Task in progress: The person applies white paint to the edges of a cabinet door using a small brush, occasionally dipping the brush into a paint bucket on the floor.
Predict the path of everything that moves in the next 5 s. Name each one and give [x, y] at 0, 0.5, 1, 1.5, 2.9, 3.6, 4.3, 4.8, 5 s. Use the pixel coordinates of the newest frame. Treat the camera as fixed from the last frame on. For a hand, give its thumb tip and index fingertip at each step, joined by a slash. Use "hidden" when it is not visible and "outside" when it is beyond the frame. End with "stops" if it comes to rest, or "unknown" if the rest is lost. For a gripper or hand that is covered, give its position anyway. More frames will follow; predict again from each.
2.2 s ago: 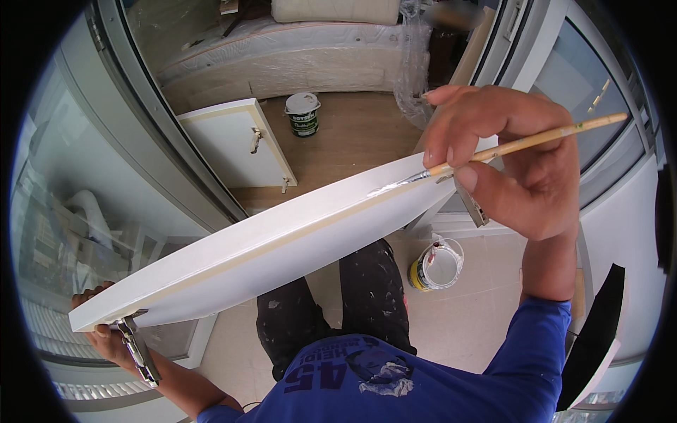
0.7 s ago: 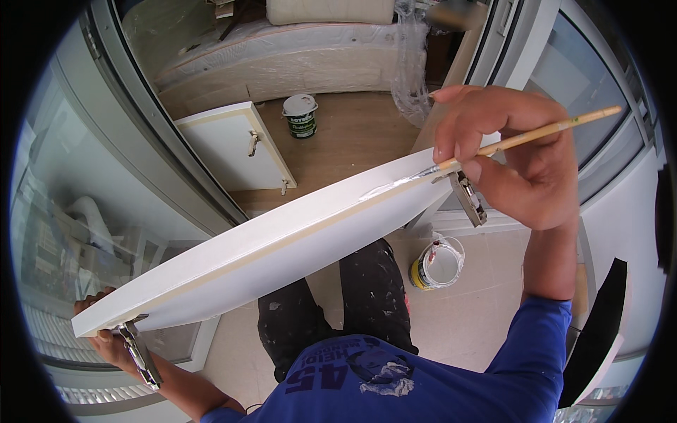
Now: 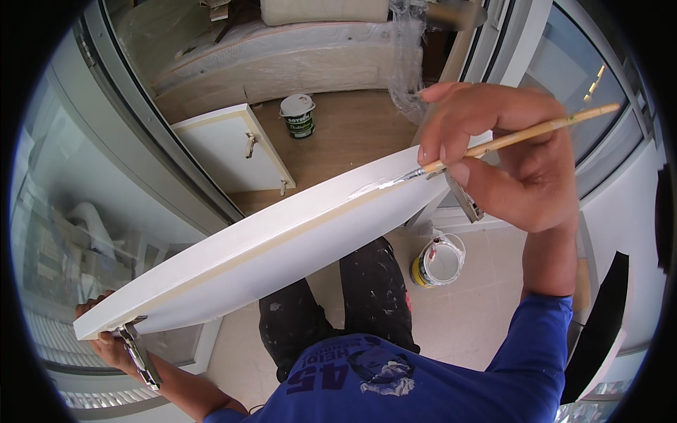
small wooden-handled paintbrush: [493, 146] [498, 142] [507, 140] [515, 145] [537, 139] [499, 150] [507, 144] [512, 137] [506, 150]
right hand: [471, 173]/[464, 160] [475, 168]/[466, 158] [482, 163]/[474, 154] [487, 166]/[484, 158] [508, 154]/[506, 154] [469, 179]/[465, 170] [478, 171]/[470, 165] [482, 170]/[477, 162] [479, 181]/[473, 171]

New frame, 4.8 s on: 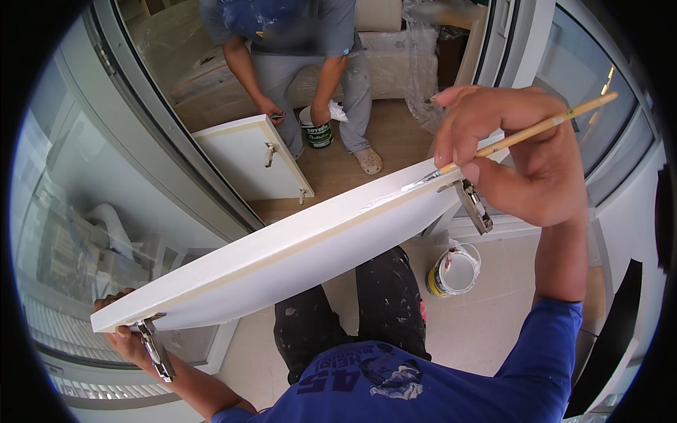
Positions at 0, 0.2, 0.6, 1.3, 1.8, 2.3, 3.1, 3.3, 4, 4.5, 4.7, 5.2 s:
white cabinet door with metal hinges: [304, 251] [302, 252] [291, 257] [294, 256] [295, 255] [299, 253] [303, 250] [303, 250] [305, 247] [302, 238] stops
small wooden-handled paintbrush: [507, 142] [499, 154] [467, 160] [476, 160] [471, 157] [505, 152] [504, 150] [498, 143] [514, 138] [531, 123] [541, 131] [527, 130]
left hand: [118, 328]/[105, 295] [119, 326]/[104, 293] [122, 329]/[109, 299] [121, 327]/[108, 297] [119, 329]/[106, 296] [118, 328]/[106, 294] [116, 327]/[103, 293] [115, 328]/[108, 301] [114, 322]/[106, 294] [110, 317]/[101, 289] stops
right hand: [479, 175]/[472, 167] [475, 185]/[467, 176] [444, 193]/[435, 190] [450, 191]/[441, 186] [447, 189]/[437, 185] [480, 181]/[474, 174] [480, 179]/[467, 174] [476, 177]/[463, 171] [487, 170]/[479, 165] [500, 161]/[494, 156] [511, 158]/[507, 155] [505, 162]/[497, 157]

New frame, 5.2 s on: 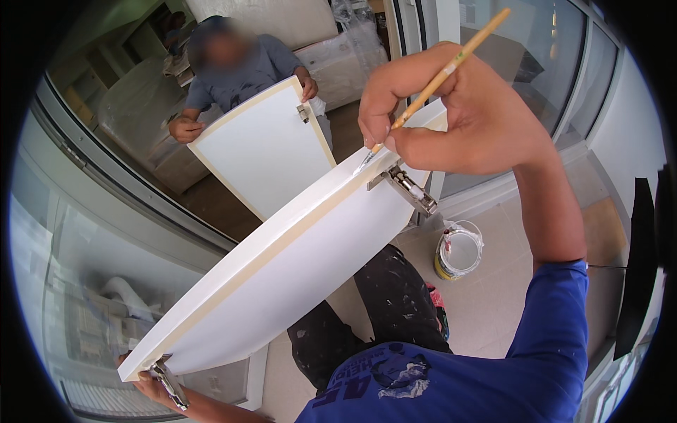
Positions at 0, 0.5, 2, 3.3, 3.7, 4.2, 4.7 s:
white cabinet door with metal hinges: [292, 264] [292, 263] [279, 261] [260, 285] [276, 268] [284, 262] [280, 261]
small wooden-handled paintbrush: [425, 93] [442, 84] [501, 208] [291, 237] [446, 242] [424, 226] [353, 290]
left hand: [136, 372]/[125, 351] [135, 372]/[131, 352] [141, 366]/[131, 348] [150, 370]/[138, 346] [149, 365]/[135, 347] [144, 370]/[130, 350] [137, 371]/[127, 351]
right hand: [412, 139]/[398, 138] [422, 130]/[422, 126] [492, 190]/[477, 155] [275, 263]/[263, 190] [431, 264]/[417, 150] [431, 243]/[377, 186] [332, 280]/[325, 267]

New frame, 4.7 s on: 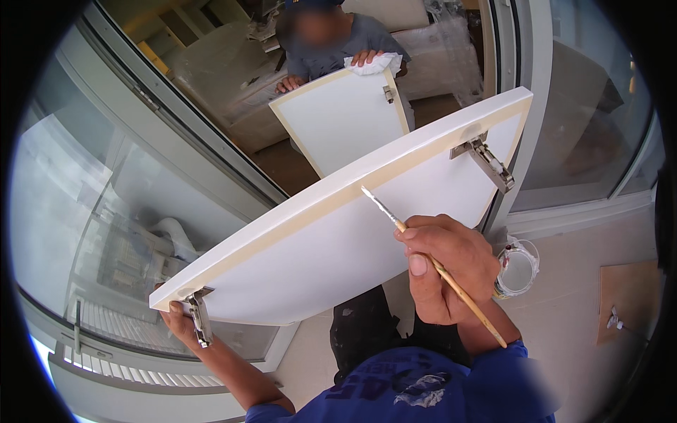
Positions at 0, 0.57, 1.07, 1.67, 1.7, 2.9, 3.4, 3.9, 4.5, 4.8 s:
white cabinet door with metal hinges: [347, 231] [346, 227] [349, 225] [348, 227] [347, 227] [349, 227] [350, 229] [353, 231] [361, 230] [362, 219]
small wooden-handled paintbrush: [434, 262] [446, 247] [431, 259] [452, 245] [454, 245] [478, 229] [426, 263] [424, 263] [461, 258] [551, 238]
right hand: [414, 249]/[414, 232] [422, 231]/[423, 212] [413, 242]/[412, 222] [428, 228]/[430, 208] [428, 231]/[429, 210] [452, 212]/[456, 191] [407, 248]/[407, 224] [407, 249]/[404, 224] [446, 244]/[449, 224] [548, 236]/[550, 210]

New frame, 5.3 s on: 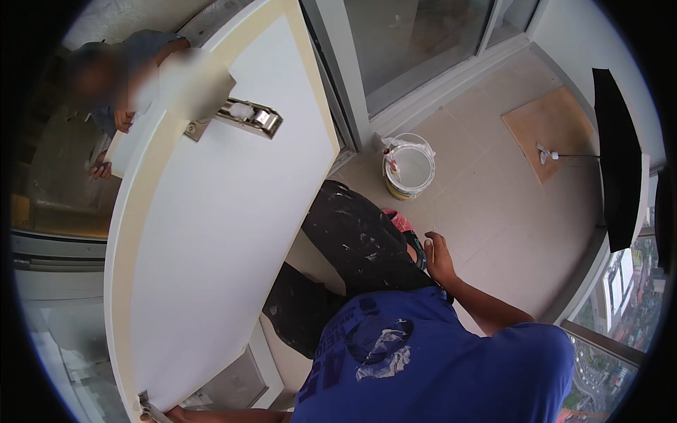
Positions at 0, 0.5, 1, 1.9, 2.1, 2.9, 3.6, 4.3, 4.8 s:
white cabinet door with metal hinges: [209, 222] [196, 220] [194, 239] [195, 239] [196, 236] [217, 242] [189, 298] [191, 290] [186, 304]
small wooden-handled paintbrush: [432, 252] [443, 167] [411, 169] [408, 172] [413, 165] [444, 175] [498, 45] [204, 366] [172, 363]
left hand: [143, 418]/[131, 396] [134, 414]/[121, 393] outside/[123, 411] outside/[128, 406] [137, 422]/[128, 404] [150, 419]/[135, 403] [150, 407]/[132, 394] [155, 417]/[138, 405] [158, 420]/[138, 404]
right hand: [428, 239]/[427, 234] [441, 164]/[435, 167] [406, 165]/[406, 167] [404, 169]/[405, 172] [409, 160]/[410, 166] [441, 174]/[438, 175] [500, 50]/[486, 39] [186, 343]/[165, 354] [165, 354]/[148, 344]

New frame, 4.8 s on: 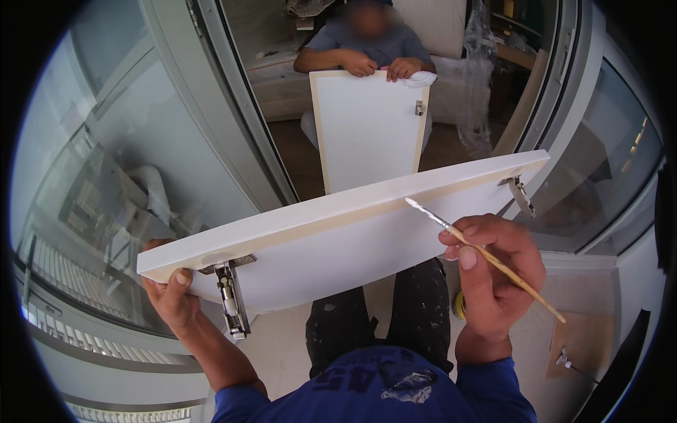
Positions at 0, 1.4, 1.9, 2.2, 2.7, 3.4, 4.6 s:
small wooden-handled paintbrush: [486, 255] [513, 133] [525, 138] [523, 139] [529, 143] [531, 149] [532, 154]
left hand: [182, 273]/[165, 238] [171, 264]/[156, 234] stops
right hand: [469, 248]/[477, 235] [482, 162]/[473, 156] [495, 158]/[490, 154] [492, 159]/[487, 156] [499, 161]/[493, 158] [503, 166]/[497, 164] [510, 169]/[501, 164]

